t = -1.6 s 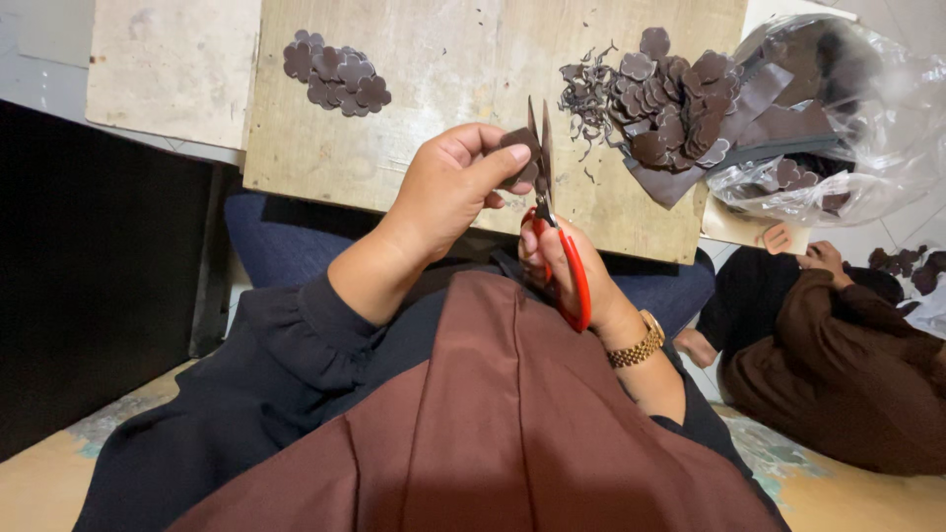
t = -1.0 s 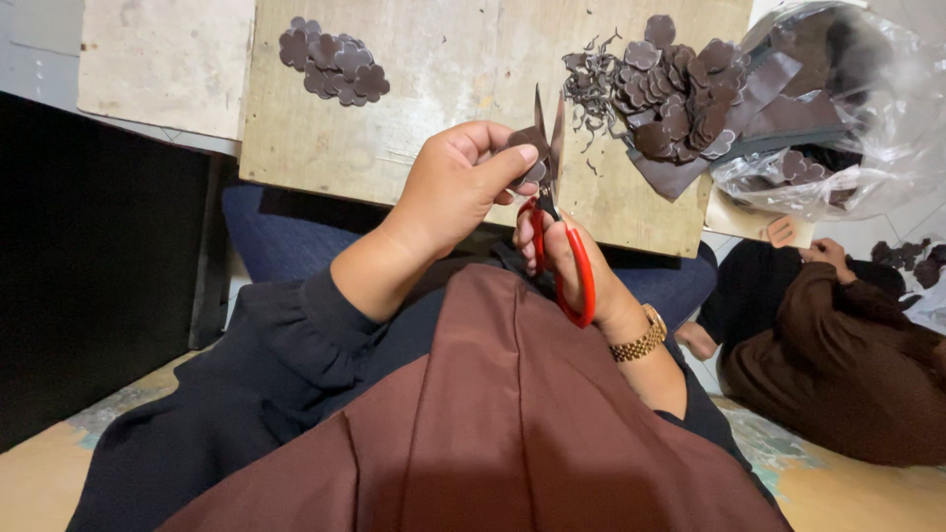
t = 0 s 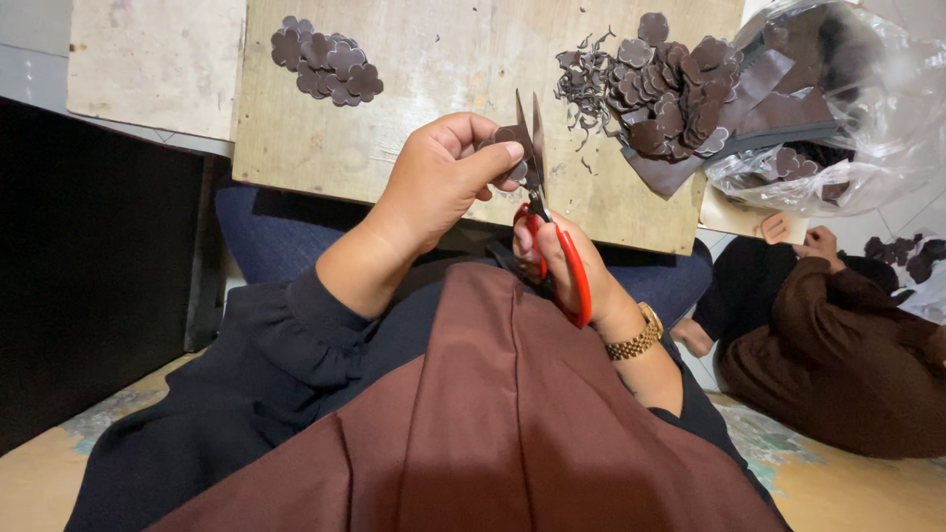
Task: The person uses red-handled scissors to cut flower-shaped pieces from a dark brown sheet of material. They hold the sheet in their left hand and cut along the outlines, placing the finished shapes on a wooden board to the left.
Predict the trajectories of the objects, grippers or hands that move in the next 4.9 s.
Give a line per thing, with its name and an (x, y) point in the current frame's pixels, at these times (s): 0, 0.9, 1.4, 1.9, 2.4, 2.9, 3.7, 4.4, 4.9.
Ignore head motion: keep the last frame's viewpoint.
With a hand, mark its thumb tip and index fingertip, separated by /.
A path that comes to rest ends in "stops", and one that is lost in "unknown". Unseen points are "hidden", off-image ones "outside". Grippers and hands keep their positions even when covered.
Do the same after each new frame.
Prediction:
left hand: (513, 150)/(510, 151) (511, 145)/(512, 131) (519, 153)/(514, 147) (524, 154)/(521, 143) (520, 152)/(518, 148) stops
right hand: (545, 225)/(525, 247) (545, 224)/(516, 236) (544, 225)/(509, 225) (550, 225)/(513, 227) (548, 226)/(512, 232) (544, 231)/(511, 229) (544, 230)/(506, 233) (544, 221)/(516, 241) (551, 228)/(515, 237)

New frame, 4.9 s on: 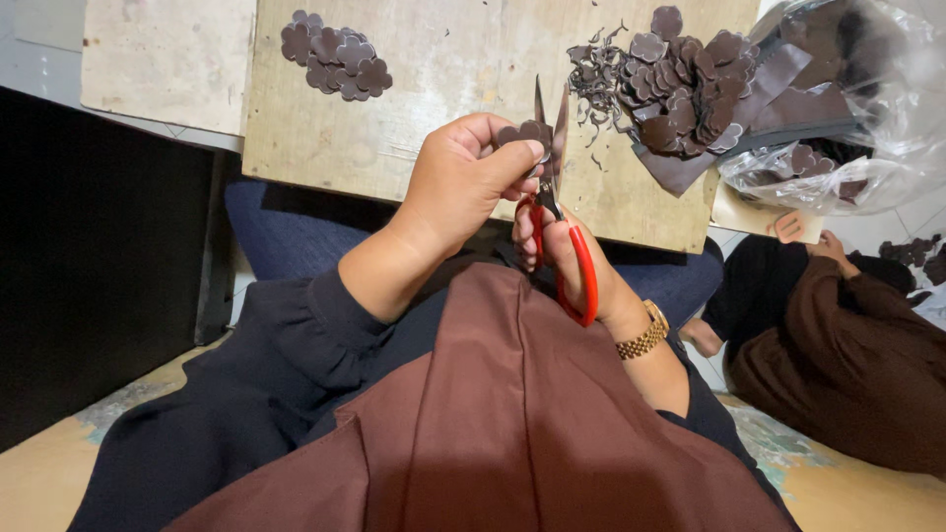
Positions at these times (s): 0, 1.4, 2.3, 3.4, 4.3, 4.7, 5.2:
left hand: (532, 144)/(529, 147) (530, 152)/(529, 151) (526, 154)/(526, 161) (525, 152)/(518, 172) (520, 154)/(513, 171) (518, 147)/(515, 150) (526, 150)/(523, 151)
right hand: (560, 224)/(523, 233) (554, 219)/(533, 240) (556, 229)/(532, 247) (561, 230)/(534, 250) (553, 230)/(526, 250) stops

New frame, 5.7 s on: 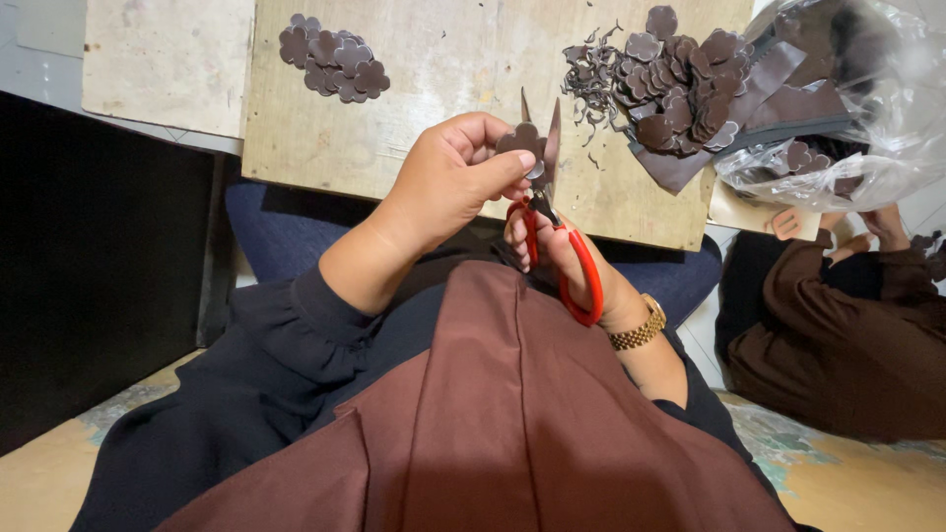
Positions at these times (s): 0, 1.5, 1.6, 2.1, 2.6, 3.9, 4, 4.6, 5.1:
dark brown flower cutout: (522, 149) (529, 155) (531, 158) (532, 163) (535, 159) (519, 154) (519, 153) (508, 150) (498, 142)
left hand: (527, 157)/(526, 153) (535, 160)/(534, 153) (536, 162)/(537, 157) (534, 162)/(534, 168) (535, 162)/(529, 165) (520, 151)/(516, 152) (518, 152)/(514, 153) (507, 142)/(505, 146) (501, 132)/(500, 140)
right hand: (559, 231)/(510, 224) (568, 229)/(529, 244) (565, 227)/(529, 243) (567, 231)/(522, 241) (557, 222)/(529, 240) (549, 219)/(531, 242) (550, 219)/(531, 244) (542, 223)/(530, 247) (537, 226)/(525, 247)

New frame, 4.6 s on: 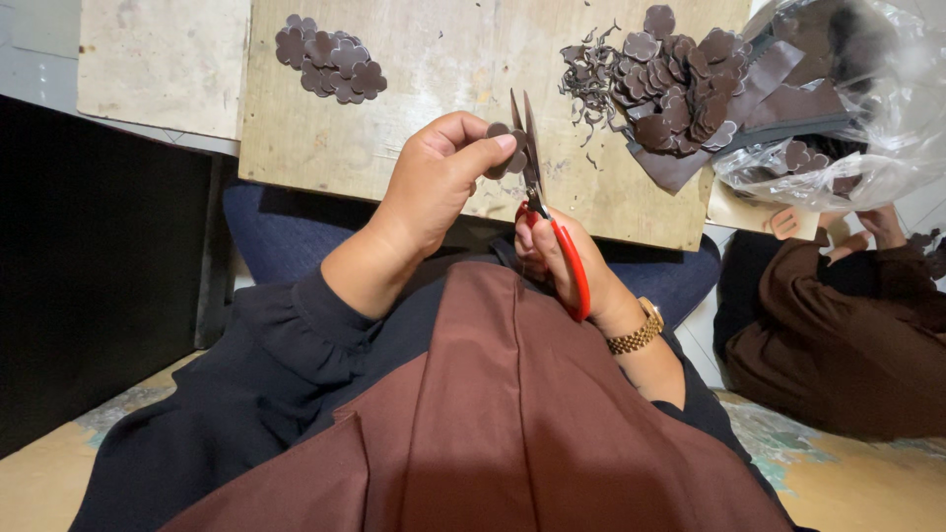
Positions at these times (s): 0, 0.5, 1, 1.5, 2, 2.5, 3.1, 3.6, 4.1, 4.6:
red-handled scissors: (535, 199) (530, 200) (529, 200) (533, 196) (536, 190) (561, 176) (602, 173) (633, 188) (654, 199) (652, 206)
dark brown flower cutout: (506, 151) (495, 143) (491, 136) (494, 122) (489, 110) (465, 97) (377, 62) stops
thin dark brown trimmings: hidden hidden hidden (500, 175) (500, 175) (500, 175) (500, 175) (544, 171) hidden hidden
left hand: (505, 143)/(503, 147) (498, 132)/(498, 141) (495, 129)/(492, 136) (500, 111)/(499, 119) (492, 105)/(492, 113) (454, 106)/(465, 112) (457, 167)/(408, 87) (549, 195)/(551, 125) (639, 128)/(633, 48) (650, 114)/(640, 107)
right hand: (541, 224)/(528, 247) (535, 227)/(524, 247) (530, 224)/(521, 245) (531, 215)/(524, 240) (539, 205)/(531, 237) (563, 184)/(549, 220) (595, 179)/(579, 213) (620, 191)/(602, 218) (659, 191)/(624, 216) (648, 195)/(620, 217)

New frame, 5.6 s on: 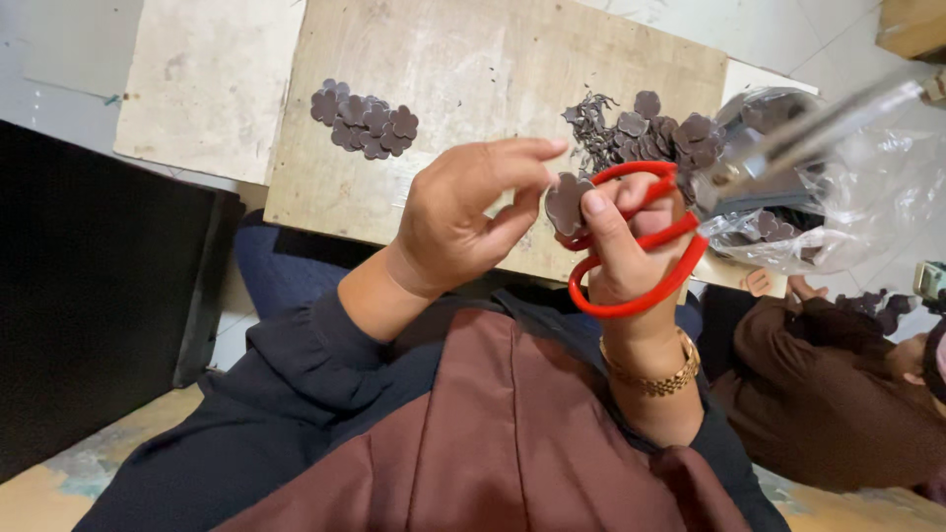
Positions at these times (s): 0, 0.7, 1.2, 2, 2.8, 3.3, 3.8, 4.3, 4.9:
red-handled scissors: (701, 192) (716, 221) (696, 219) (593, 212) (574, 231) (569, 226) (565, 219) (563, 224) (559, 230)
dark brown flower cutout: (569, 204) (590, 215) (572, 211) (555, 128) (585, 149) (577, 142) (570, 140) (561, 156) (549, 170)
left hand: (538, 189)/(543, 177) (536, 236)/(581, 202) (550, 204)/(563, 194) (542, 145)/(547, 129) (572, 170)/(564, 147) (565, 164)/(557, 146) (558, 160)/(551, 140) (557, 161)/(549, 140) (548, 181)/(540, 175)
right hand: (598, 200)/(625, 203) (615, 212)/(643, 218) (600, 219)/(625, 224) (540, 240)/(562, 229) (564, 271)/(529, 247) (574, 250)/(531, 255) (567, 239)/(533, 254) (566, 256)/(523, 245) (568, 271)/(518, 246)

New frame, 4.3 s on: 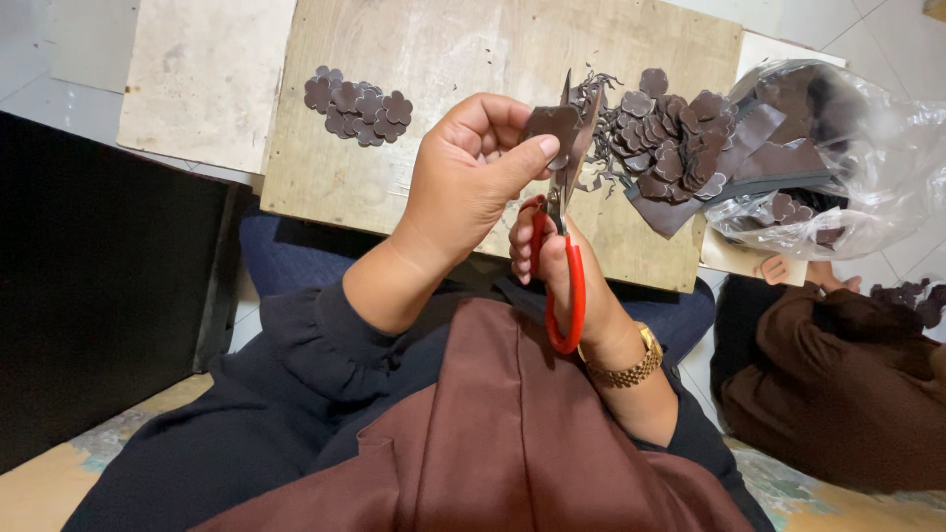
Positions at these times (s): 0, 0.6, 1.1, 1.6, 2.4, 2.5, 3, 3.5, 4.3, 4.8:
red-handled scissors: (556, 208) (550, 215) (548, 216) (552, 216) (559, 213) (562, 211) (560, 211) (556, 204) (539, 219) (539, 220)
dark brown flower cutout: (551, 137) (539, 152) (533, 151) (543, 156) (553, 162) (558, 163) (554, 164) (532, 153) (525, 170) (519, 169)
left hand: (547, 143)/(539, 121) (538, 164)/(530, 158) (537, 157)/(533, 153) (539, 162)/(537, 162) (547, 166)/(542, 173) (554, 169)/(548, 176) (555, 168)/(546, 177) (526, 143)/(537, 144) (531, 158)/(529, 168) (528, 159)/(526, 166)
right hand: (556, 241)/(517, 231) (557, 256)/(512, 232) (557, 252)/(516, 249) (561, 242)/(519, 250) (570, 237)/(528, 253) (575, 238)/(527, 251) (562, 231)/(528, 250) (557, 220)/(525, 236) (547, 248)/(501, 245) (546, 245)/(503, 241)

